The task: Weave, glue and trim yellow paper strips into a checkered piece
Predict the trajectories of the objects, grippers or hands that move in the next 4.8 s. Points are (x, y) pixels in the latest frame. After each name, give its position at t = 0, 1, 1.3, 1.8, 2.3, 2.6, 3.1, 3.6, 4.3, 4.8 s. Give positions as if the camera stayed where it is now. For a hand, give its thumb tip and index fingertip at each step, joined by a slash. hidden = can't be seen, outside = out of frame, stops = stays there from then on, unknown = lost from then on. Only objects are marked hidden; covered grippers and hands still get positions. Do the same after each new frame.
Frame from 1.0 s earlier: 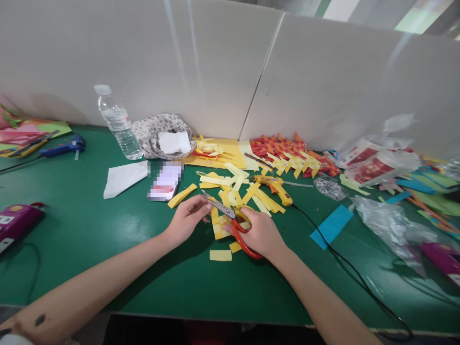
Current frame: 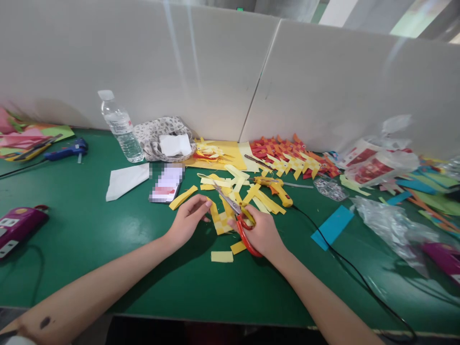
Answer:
red and yellow handled scissors: (239, 213) (238, 211) (237, 211) (235, 213) (235, 213) (235, 213) (236, 215) (246, 205) (254, 206) (263, 204)
yellow checkered woven paper piece: (223, 220) (208, 208) (210, 211) (212, 215) (211, 216) (212, 216) (213, 219) (212, 218) (229, 242) (228, 229)
left hand: (212, 201)/(210, 206) (211, 196)/(209, 197) (212, 197)/(211, 199) (215, 199)/(213, 201) (215, 199)/(213, 201) (215, 199)/(213, 201) (218, 203)/(215, 205) (217, 202)/(214, 202) (221, 239)/(233, 246) (228, 243)/(239, 242)
right hand: (230, 220)/(242, 221) (234, 216)/(242, 209) (231, 218)/(240, 210) (230, 220)/(238, 211) (228, 224)/(243, 226) (227, 223)/(243, 228) (228, 224)/(243, 226) (235, 213)/(251, 223) (228, 220)/(241, 219) (239, 206)/(253, 209)

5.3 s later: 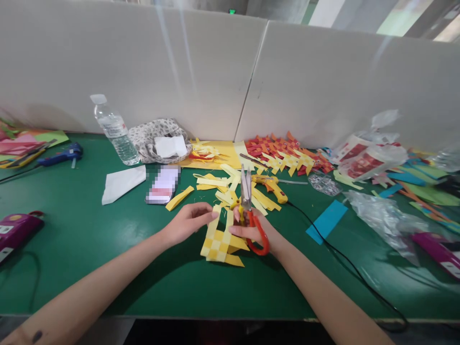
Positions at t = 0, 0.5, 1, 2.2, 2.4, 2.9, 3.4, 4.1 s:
red and yellow handled scissors: (248, 207) (250, 203) (248, 207) (251, 201) (251, 204) (263, 198) (255, 200) (272, 195)
yellow checkered woven paper piece: (219, 244) (229, 241) (223, 219) (221, 200) (229, 204) (230, 204) (220, 209) (226, 211)
left hand: (218, 214)/(213, 220) (222, 224)/(214, 225) (217, 210)/(210, 211) (204, 198)/(205, 196) (210, 214)/(220, 220) (213, 220)/(217, 211) (219, 214)/(212, 213) (220, 221)/(216, 211)
right hand: (229, 229)/(239, 221) (233, 224)/(243, 216) (233, 216)/(244, 208) (235, 208)/(247, 211) (233, 215)/(240, 211) (236, 209)/(249, 206) (232, 217)/(243, 210) (243, 202)/(257, 202)

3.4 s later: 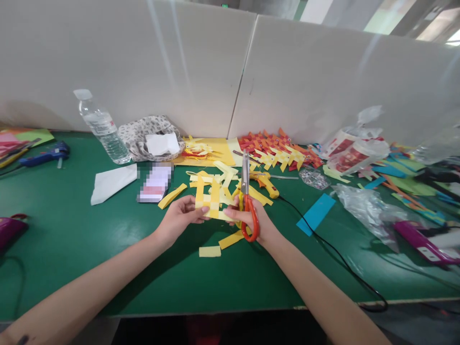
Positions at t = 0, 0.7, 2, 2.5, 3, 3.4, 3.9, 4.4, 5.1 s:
red and yellow handled scissors: (246, 195) (262, 189) (238, 197) (235, 200) (235, 201) (235, 203) stops
yellow checkered woven paper piece: (212, 205) (217, 206) (217, 222) (218, 206) stops
left hand: (211, 210)/(204, 209) (211, 216)/(208, 207) (216, 214)/(210, 211) (216, 194)/(210, 192) (215, 194)/(212, 191) (214, 194)/(210, 192) (212, 190)/(209, 192) stops
right hand: (223, 212)/(235, 205) (234, 197)/(249, 197) (226, 205)/(233, 200) (229, 213)/(236, 198) (229, 215)/(235, 201) (228, 216)/(235, 207) (226, 215)/(239, 212) (224, 216)/(243, 215) (225, 215)/(245, 216)

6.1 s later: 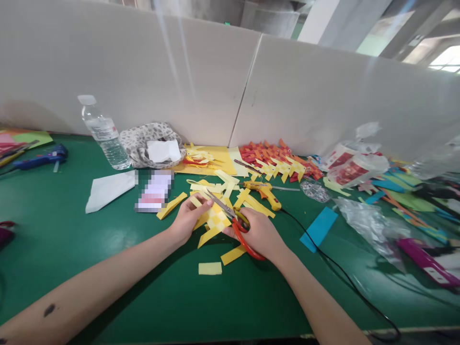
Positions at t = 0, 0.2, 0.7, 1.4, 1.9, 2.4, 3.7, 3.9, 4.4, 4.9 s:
red and yellow handled scissors: (233, 216) (233, 216) (231, 216) (230, 217) (231, 217) (232, 217) (244, 209) (242, 211) (254, 205) (262, 201)
yellow checkered woven paper piece: (216, 219) (216, 219) (216, 220) (216, 219) (215, 220) (214, 222) (218, 224) (218, 224) (225, 214) (229, 213)
left hand: (212, 201)/(208, 204) (211, 201)/(208, 204) (212, 200)/(206, 204) (209, 196)/(204, 199) (209, 197)/(205, 202) (211, 200)/(206, 204) (215, 202)/(209, 205) (215, 202)/(209, 205) (216, 206)/(216, 199) (220, 212)/(219, 203)
right hand: (227, 228)/(244, 226) (227, 227)/(243, 226) (223, 229)/(243, 229) (222, 228)/(245, 230) (222, 229)/(243, 230) (224, 229)/(244, 231) (228, 219)/(243, 224) (227, 225)/(236, 222) (233, 217)/(244, 213) (238, 211)/(246, 209)

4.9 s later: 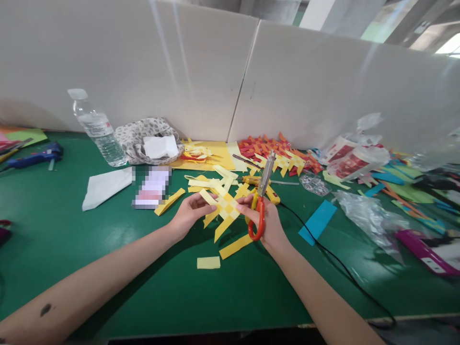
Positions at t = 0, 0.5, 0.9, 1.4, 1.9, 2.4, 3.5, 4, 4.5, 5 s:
red and yellow handled scissors: (260, 195) (252, 198) (265, 199) (233, 215) (235, 206) (230, 209) stops
yellow checkered woven paper piece: (226, 207) (225, 207) (231, 199) (216, 208) (216, 208) (216, 213) (217, 219) (219, 223) (217, 222) (215, 222)
left hand: (217, 207)/(217, 198) (216, 205)/(216, 198) (218, 205)/(217, 204) (213, 200)/(217, 197) (212, 196)/(210, 196) (210, 194)/(206, 198) (211, 195)/(207, 197) stops
right hand: (235, 205)/(244, 203) (231, 209)/(241, 206) (242, 203)/(252, 202) (218, 226)/(230, 220) (223, 216)/(238, 215) (222, 219)/(233, 212) (222, 220)/(239, 222) (224, 216)/(236, 219) (222, 218)/(234, 210) (222, 219)/(235, 218)

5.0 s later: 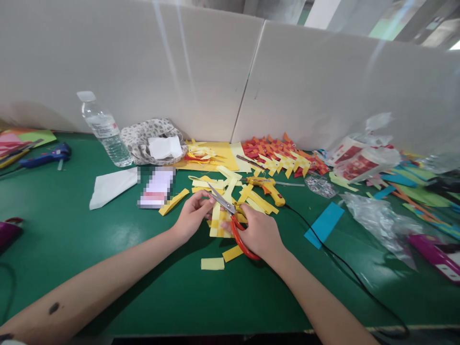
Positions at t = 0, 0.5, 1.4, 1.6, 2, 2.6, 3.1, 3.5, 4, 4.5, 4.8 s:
red and yellow handled scissors: (234, 211) (235, 210) (245, 206) (242, 204) (236, 210) (234, 211) (235, 211) (243, 206) (235, 211) stops
yellow checkered woven paper piece: (219, 223) (220, 224) (219, 220) (215, 213) (212, 214) (212, 216) stops
left hand: (217, 199)/(214, 200) (217, 197)/(214, 199) (225, 212)/(221, 198) (217, 202)/(211, 188) (214, 196)/(212, 196) (216, 199)/(214, 198) (221, 203)/(217, 203) (219, 201)/(217, 201) (217, 199)/(214, 201) stops
right hand: (226, 220)/(239, 219) (227, 217)/(243, 220) (230, 216)/(241, 213) (230, 215)/(244, 206) (226, 221)/(240, 213) (226, 221)/(240, 219) (228, 219)/(245, 223) (232, 212)/(243, 210) (225, 220)/(238, 212) (225, 220)/(241, 221) (225, 220)/(245, 225)

